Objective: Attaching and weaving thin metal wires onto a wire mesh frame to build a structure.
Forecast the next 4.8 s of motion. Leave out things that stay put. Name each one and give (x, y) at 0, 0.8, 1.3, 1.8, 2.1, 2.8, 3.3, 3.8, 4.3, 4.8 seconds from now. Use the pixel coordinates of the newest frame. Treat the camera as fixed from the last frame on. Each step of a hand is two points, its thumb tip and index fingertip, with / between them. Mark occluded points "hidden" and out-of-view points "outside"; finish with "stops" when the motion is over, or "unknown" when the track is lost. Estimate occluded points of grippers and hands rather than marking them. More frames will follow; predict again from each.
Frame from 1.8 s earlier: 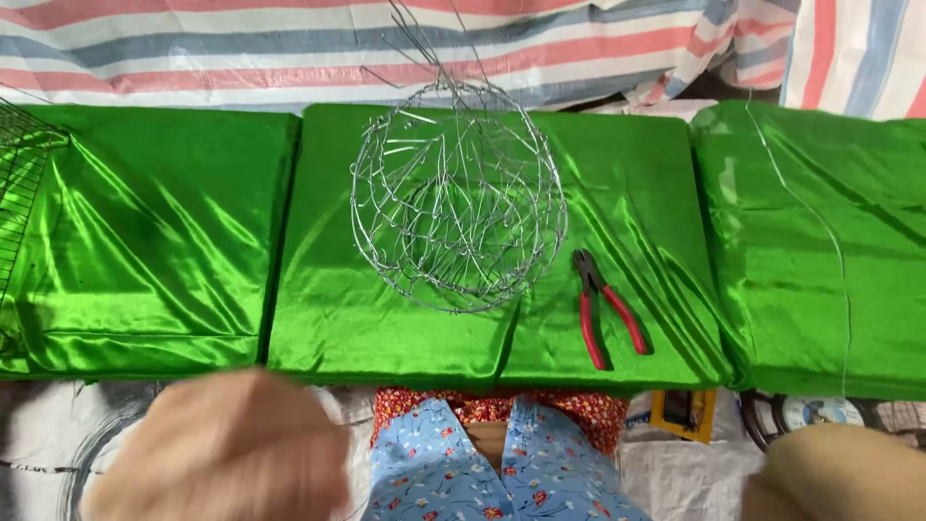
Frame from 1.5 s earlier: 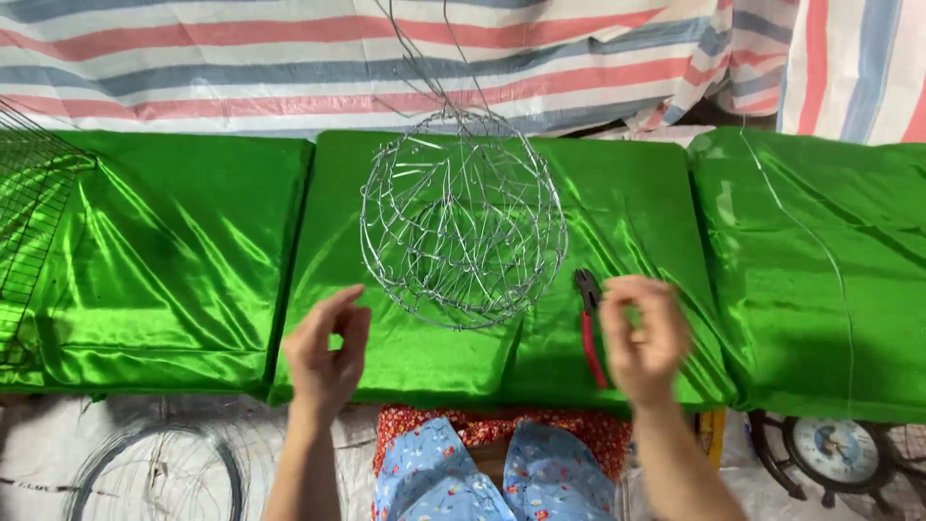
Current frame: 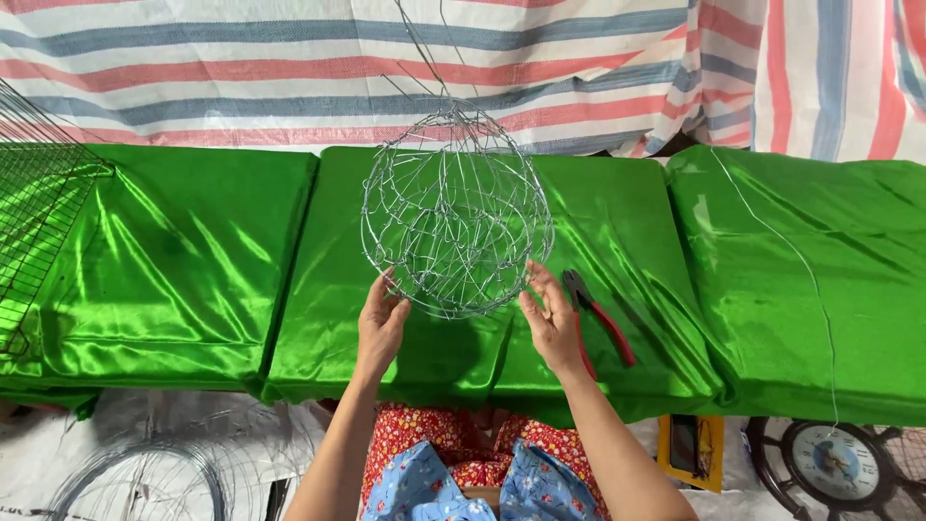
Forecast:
round woven wire cage: (456, 214) (464, 197) (471, 195) (460, 185) (449, 167) (565, 166) (576, 189) (637, 209) (632, 208) (663, 210)
green satin table cloth: (489, 275) (489, 275) (489, 275) (489, 275) (489, 275) (489, 275) (511, 280) (495, 282) (495, 279) (488, 283)
left hand: (405, 304)/(389, 268) (395, 280)/(385, 248) (390, 268)/(382, 235) (366, 256)/(367, 234) (367, 261)/(366, 234) (398, 249)/(378, 211) (374, 188)/(352, 166) (358, 169)/(335, 151) (354, 185)/(340, 164) (346, 167)/(327, 147)
right hand: (521, 294)/(528, 275) (528, 280)/(557, 223) (537, 271)/(567, 203) (513, 282)/(546, 206) (519, 254)/(543, 190) (673, 224)/(670, 198) (685, 255)/(683, 228) (747, 290)/(746, 261) (743, 291)/(741, 261) (777, 301)/(777, 270)

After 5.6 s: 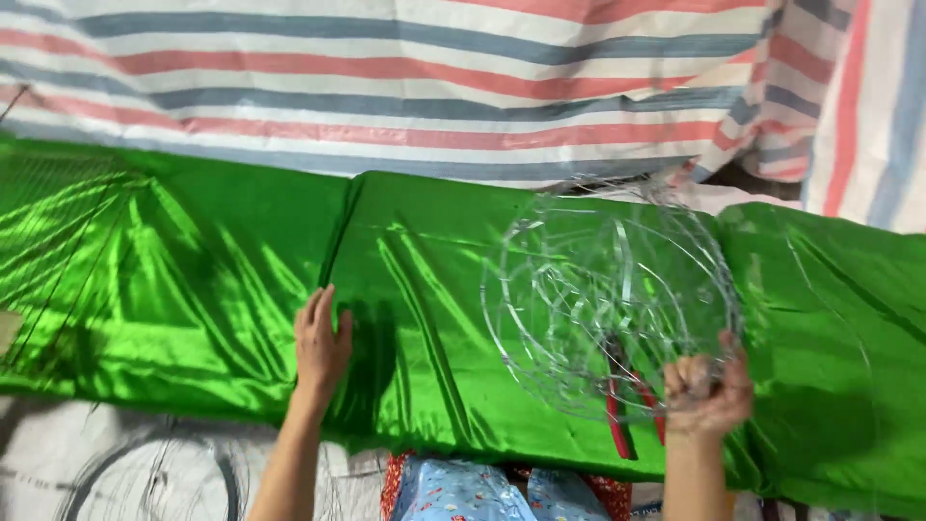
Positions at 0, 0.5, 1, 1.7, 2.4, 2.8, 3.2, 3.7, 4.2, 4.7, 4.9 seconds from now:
round woven wire cage: (612, 297) (528, 288) (529, 297) stops
green satin table cloth: (532, 321) (532, 321) (513, 326) (522, 326) (527, 324) (522, 320) (531, 328) (519, 327) (528, 330) (520, 327) (520, 327)
left hand: (343, 314)/(330, 288) (342, 358)/(326, 337) (266, 412)/(258, 410) (256, 425)/(274, 405) (286, 411)/(299, 396) (298, 420)/(311, 406) (305, 430)/(318, 418) (291, 367)/(293, 387) (391, 222)/(367, 199) (374, 231)/(363, 208) (375, 254)/(369, 228)
right hand: (733, 362)/(724, 341) (630, 323)/(624, 307) (719, 343)/(737, 339) (701, 317)/(721, 320) (708, 314)/(729, 315) (705, 312)/(726, 311) (710, 311)/(732, 312) (712, 310)/(728, 308) (717, 313)/(732, 310) (715, 317)/(739, 300) (711, 317)/(736, 300)

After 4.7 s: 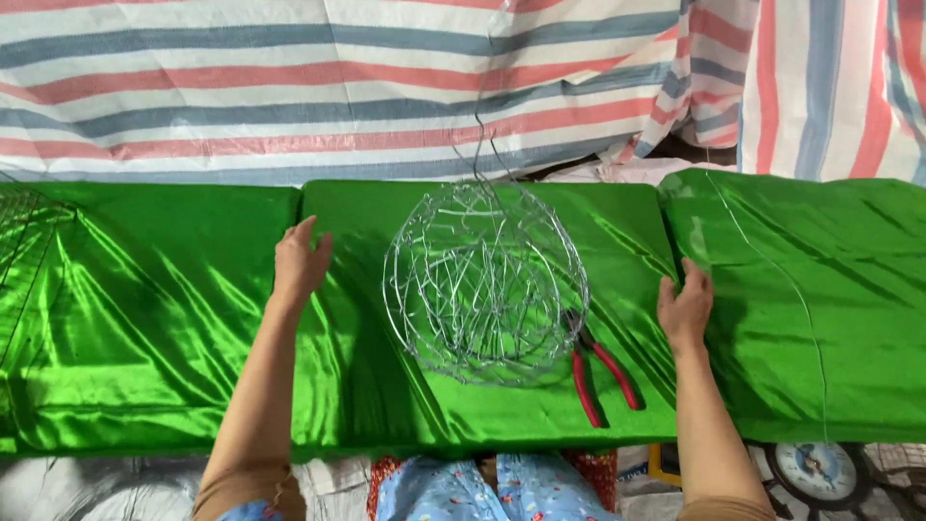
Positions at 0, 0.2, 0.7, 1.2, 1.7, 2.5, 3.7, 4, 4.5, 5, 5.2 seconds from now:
round woven wire cage: (485, 282) (485, 282) (486, 278) (463, 258) (452, 257) (453, 265) (453, 248) (450, 244) (444, 240) (423, 226) (415, 231)
left hand: (328, 235)/(314, 213) (329, 257)/(319, 232) (402, 312)/(376, 277) (356, 290)/(358, 261) (343, 285)/(355, 272) (356, 305)/(349, 268) (329, 251)/(343, 236) (327, 242)/(339, 232) (348, 242)/(347, 230) (345, 259)/(342, 235) (338, 262)/(336, 237)
right hand: (668, 279)/(687, 260) (661, 279)/(682, 260) (595, 301)/(588, 275) (567, 298)/(570, 258) (568, 285)/(565, 245) (565, 292)/(571, 252) (565, 287)/(576, 240) (560, 279)/(572, 232) (566, 271)/(568, 219) (552, 330)/(540, 259) (541, 350)/(522, 285)

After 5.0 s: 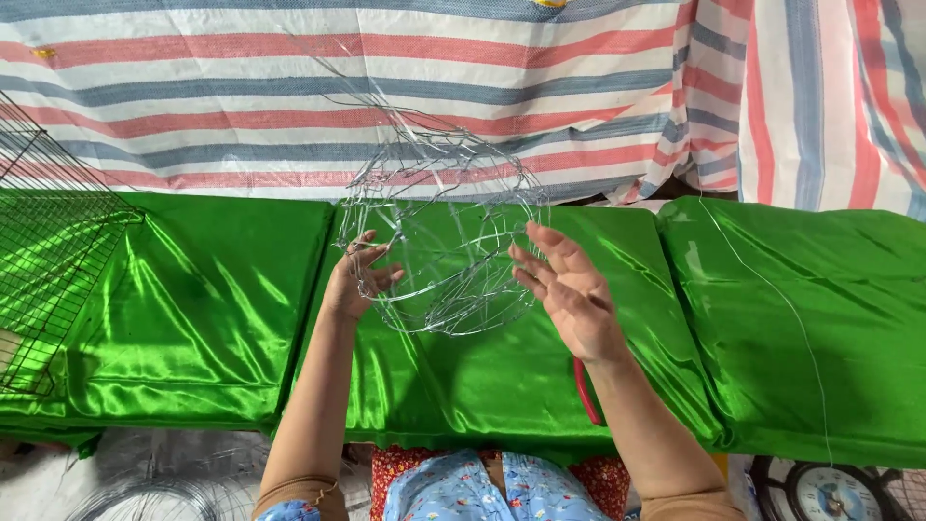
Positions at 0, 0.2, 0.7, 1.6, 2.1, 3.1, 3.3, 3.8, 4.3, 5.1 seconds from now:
round woven wire cage: (443, 229) (436, 234) (427, 241) (455, 262) (465, 281) (470, 280) stops
left hand: (374, 252)/(372, 234) (367, 255)/(367, 236) (355, 259)/(352, 233) (374, 259)/(369, 230) (394, 276)/(391, 242) (396, 274)/(394, 243) (478, 314)/(479, 285) (508, 315)/(478, 291) (490, 309)/(484, 285) (490, 298)/(479, 274)
right hand: (551, 285)/(542, 229) (541, 301)/(526, 250) (531, 327)/(511, 286) (542, 315)/(540, 297) (515, 288)/(512, 264) (494, 296)/(488, 284) (495, 295)/(485, 284) (515, 289)/(498, 271) (533, 296)/(522, 283) (520, 313)/(513, 296)

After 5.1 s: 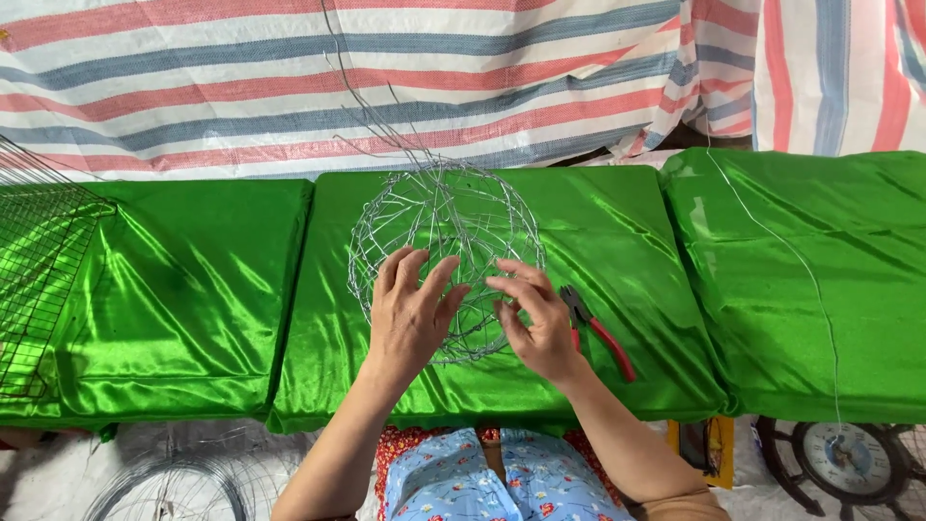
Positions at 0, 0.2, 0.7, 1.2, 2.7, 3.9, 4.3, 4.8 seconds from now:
round woven wire cage: (446, 260) (444, 257) (437, 247) (432, 237) (437, 172) (477, 184) (477, 201) (478, 199)
left hand: (466, 283)/(453, 258) (459, 283)/(445, 254) (448, 265)/(423, 248) (395, 253)/(376, 219) (390, 264)/(344, 222) (471, 304)/(428, 275) (472, 287)/(430, 267) (483, 286)/(430, 269)
right hand: (500, 297)/(491, 280) (525, 291)/(530, 269) (516, 295)/(514, 292) (510, 263)/(513, 271) (527, 213)/(528, 183) (575, 225)/(579, 214) (565, 237)/(569, 228) (563, 241)/(570, 231)

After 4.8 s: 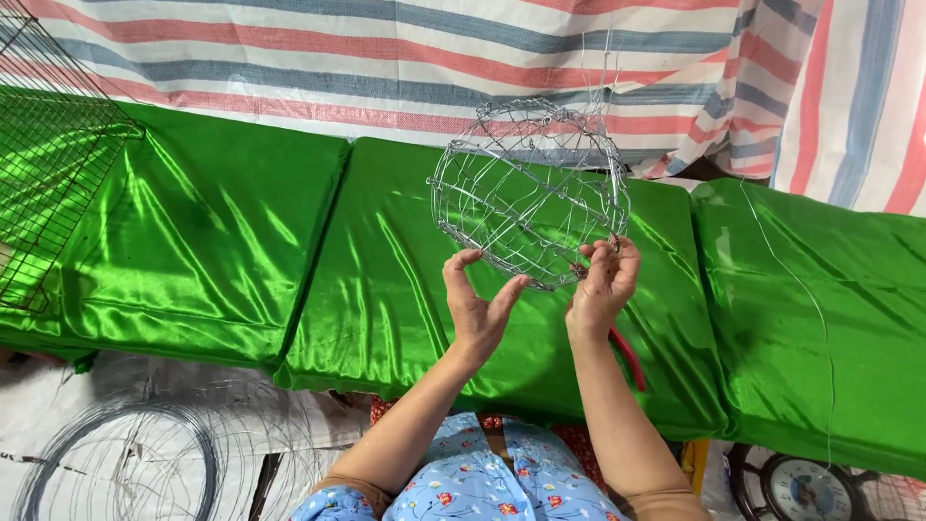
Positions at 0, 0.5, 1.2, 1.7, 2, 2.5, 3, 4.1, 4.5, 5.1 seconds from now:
round woven wire cage: (530, 192) (527, 196) (529, 201) (531, 200) (531, 202) (523, 199) (514, 199) (503, 186) (504, 186) (523, 198)
left hand: (526, 279)/(477, 252) (525, 281)/(483, 261) (503, 283)/(486, 274) (487, 279)/(485, 277) (478, 281)/(480, 277) (432, 251)/(426, 225) (438, 265)/(417, 233) (434, 245)/(416, 231) (428, 241)/(423, 233) (451, 254)/(443, 236)
right hand: (608, 248)/(617, 240) (604, 248)/(612, 239) (602, 254)/(611, 245) (600, 254)/(608, 245) (601, 257)/(611, 246) (577, 254)/(589, 242) (554, 259)/(555, 225) (587, 255)/(596, 233) (587, 266)/(614, 234) (594, 280)/(617, 244)

